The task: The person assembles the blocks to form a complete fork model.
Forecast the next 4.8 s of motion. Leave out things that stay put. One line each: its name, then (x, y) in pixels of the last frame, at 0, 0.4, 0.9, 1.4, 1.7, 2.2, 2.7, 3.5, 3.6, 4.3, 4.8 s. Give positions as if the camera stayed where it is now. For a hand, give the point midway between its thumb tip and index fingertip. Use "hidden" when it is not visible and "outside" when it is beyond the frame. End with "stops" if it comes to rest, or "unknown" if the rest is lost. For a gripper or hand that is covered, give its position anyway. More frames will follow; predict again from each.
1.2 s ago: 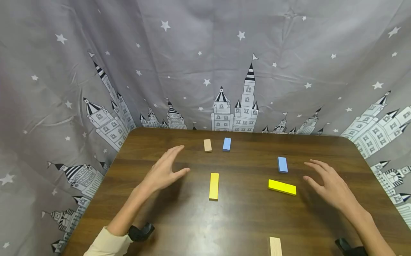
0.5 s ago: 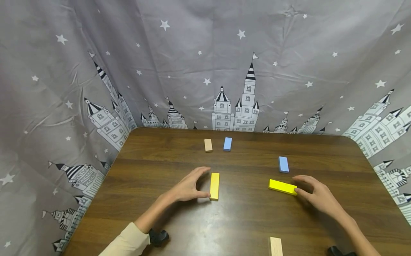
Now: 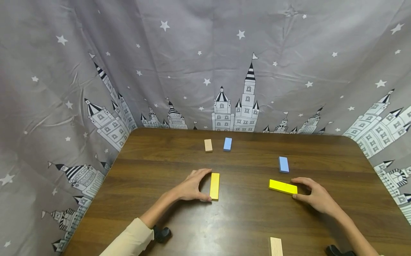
long golden-yellow block: (215, 186) (215, 187) (217, 186) (224, 187) (231, 189) (241, 192) (244, 193) stops
long bright yellow block: (283, 187) (283, 187) (283, 187) (283, 187) (283, 187) (283, 187) (283, 187) (283, 187) (283, 187) (281, 185) (272, 177)
left hand: (205, 183) (207, 185) (209, 185) (216, 186) (223, 188) (233, 191) (236, 191) (237, 193) stops
right hand: (283, 187) (282, 188) (282, 189) (282, 188) (282, 189) (282, 189) (282, 189) (282, 189) (282, 188) (281, 186) (272, 177)

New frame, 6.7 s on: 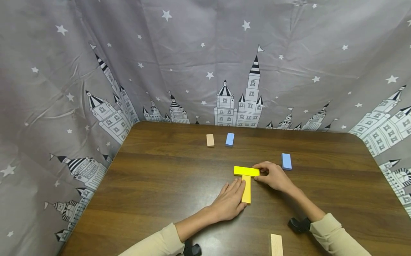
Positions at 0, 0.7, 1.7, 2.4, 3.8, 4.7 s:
long natural wood block: (277, 246) (277, 246) (277, 246) (277, 246) (263, 228) (254, 217)
right hand: (246, 172) (248, 172) (271, 215) (268, 243) (255, 228) (246, 216)

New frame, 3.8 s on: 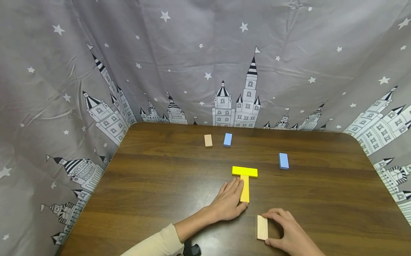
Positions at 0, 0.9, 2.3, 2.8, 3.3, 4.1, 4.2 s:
long natural wood block: (262, 228) (252, 217) (247, 214) stops
right hand: (254, 227) (245, 216) (239, 213) stops

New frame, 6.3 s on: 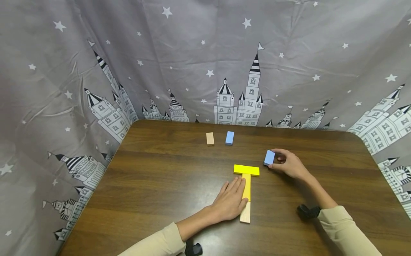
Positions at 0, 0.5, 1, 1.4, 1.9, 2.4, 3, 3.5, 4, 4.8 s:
small blue block: (269, 158) (260, 156) (258, 157) stops
right hand: (262, 157) (254, 155) (251, 156) (251, 157) (250, 157) (249, 155) (237, 143) (234, 140) (234, 140) (225, 137)

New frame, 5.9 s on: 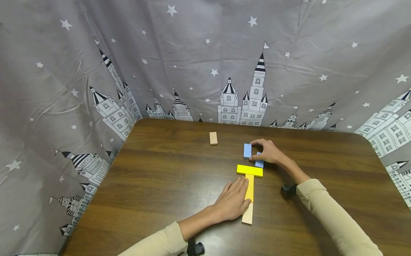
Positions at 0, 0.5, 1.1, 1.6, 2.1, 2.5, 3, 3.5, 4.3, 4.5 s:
right hand: (242, 150) (243, 151) (244, 155) (244, 156) (245, 152) (246, 157) (245, 163) stops

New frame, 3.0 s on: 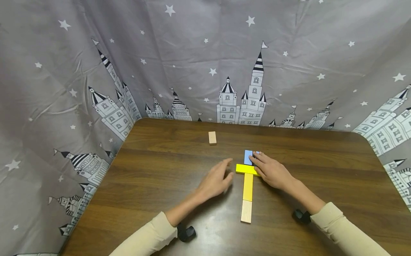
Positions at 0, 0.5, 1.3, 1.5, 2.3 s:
short natural wood block: (213, 138) (213, 138) (213, 139) (215, 140) (235, 153)
left hand: (225, 166) (203, 141) (205, 138) (206, 140) (226, 152)

